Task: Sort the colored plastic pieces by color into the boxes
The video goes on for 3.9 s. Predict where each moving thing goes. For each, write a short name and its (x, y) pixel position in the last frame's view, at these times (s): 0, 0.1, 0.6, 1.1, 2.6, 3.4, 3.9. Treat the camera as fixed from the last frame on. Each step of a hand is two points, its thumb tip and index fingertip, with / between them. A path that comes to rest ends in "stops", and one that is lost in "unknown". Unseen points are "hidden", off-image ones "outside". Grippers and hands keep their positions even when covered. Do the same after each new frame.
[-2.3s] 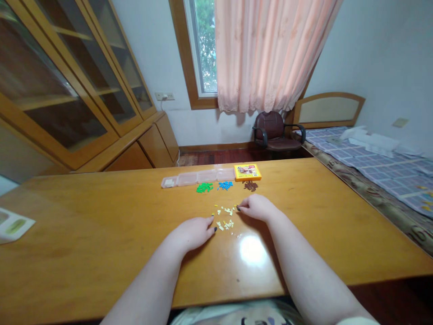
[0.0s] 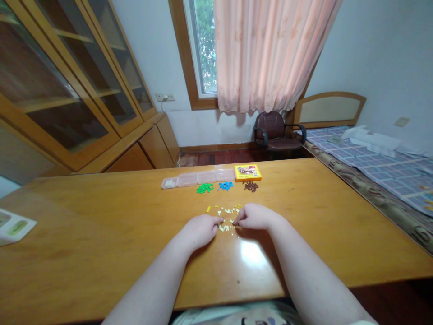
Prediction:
left hand: (216, 227)/(224, 222) (216, 227)/(225, 223) (216, 228)/(223, 225) (215, 227)/(221, 217) (223, 235)/(221, 211) (225, 231)/(222, 209) (225, 231)/(223, 209)
right hand: (242, 225)/(236, 227) (243, 224)/(237, 226) (242, 223)/(243, 227) (240, 228)/(236, 230) (243, 242)/(241, 222) (254, 259)/(253, 232) (250, 251)/(251, 224)

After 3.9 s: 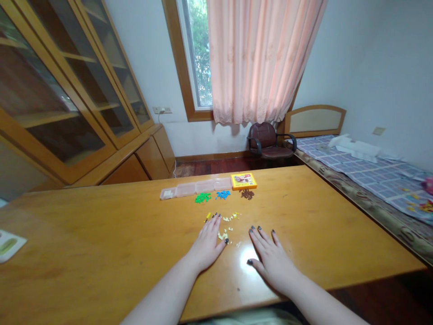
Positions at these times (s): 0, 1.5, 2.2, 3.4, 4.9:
left hand: (224, 239)/(221, 218) (225, 233)/(222, 215) (232, 240)/(234, 220) (220, 236)/(214, 217) (235, 240)/(233, 217)
right hand: (249, 257)/(249, 230) (234, 235)/(234, 216) (235, 234)/(235, 222) (239, 229)/(241, 210) (246, 212)/(245, 201)

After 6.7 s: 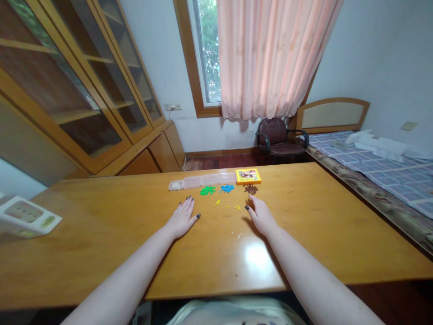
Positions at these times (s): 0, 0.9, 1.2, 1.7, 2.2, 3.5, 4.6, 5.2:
small clear plastic box with white label: (176, 185) (176, 185) (176, 185) (176, 185) (176, 185) (176, 186) (203, 212) (217, 196)
left hand: (199, 216)/(194, 201) (201, 215)/(193, 201) (202, 206)/(194, 194) (200, 220)/(190, 207) (200, 209)/(188, 198) (176, 195)/(173, 183) (201, 217)/(200, 202) (216, 195)/(215, 188)
right hand: (248, 207)/(248, 197) (251, 205)/(251, 195) (252, 205)/(251, 195) (242, 214)/(240, 205) (223, 220)/(229, 199) (236, 196)/(232, 198) (234, 193)/(232, 201) (221, 201)/(222, 187)

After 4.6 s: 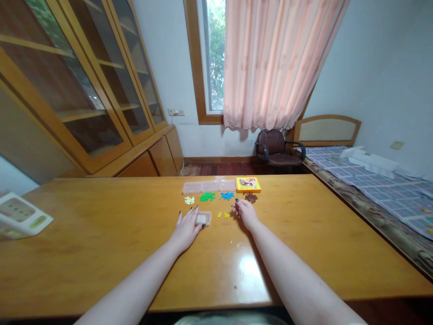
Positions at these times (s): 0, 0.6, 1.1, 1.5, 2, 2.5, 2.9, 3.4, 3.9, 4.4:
small clear plastic box with white label: (202, 218) (218, 202) (223, 199) (224, 201) (224, 201) (224, 202) (223, 202) (224, 201) (222, 199) (226, 202)
left hand: (200, 223)/(200, 208) (217, 202)/(216, 195) (217, 198)/(219, 195) (221, 200)/(222, 197) (221, 201)/(217, 195) (220, 201)/(215, 197) (221, 202)/(213, 199) (221, 203)/(211, 203) (220, 200)/(211, 201) (223, 203)/(215, 199)
right hand: (235, 201)/(233, 208) (222, 208)/(223, 193) (226, 205)/(224, 195) (225, 202)/(228, 191) (226, 201)/(232, 191) (226, 200)/(234, 189) (226, 202)/(232, 205) (226, 200)/(232, 203) (226, 199)/(230, 200) (232, 195)/(233, 199)

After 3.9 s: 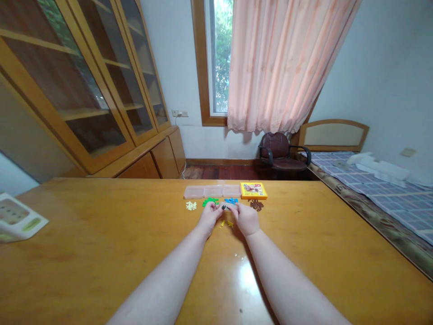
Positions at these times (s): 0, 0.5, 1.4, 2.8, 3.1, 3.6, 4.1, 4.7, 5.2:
small clear plastic box with white label: (227, 207) (231, 210) (231, 207) (231, 216) stops
left hand: (225, 207)/(215, 207) (228, 211)/(219, 206) (227, 208)/(227, 200) (219, 224)/(217, 225) (219, 224)/(218, 222) (222, 215)/(222, 216) (225, 224)/(226, 224) (223, 220)/(224, 221) (222, 224)/(223, 223)
right hand: (231, 206)/(235, 207) (237, 203)/(238, 206) (241, 200)/(240, 206) (238, 204)/(237, 208) (238, 203)/(236, 208) (237, 204)/(235, 209) (239, 202)/(237, 207) stops

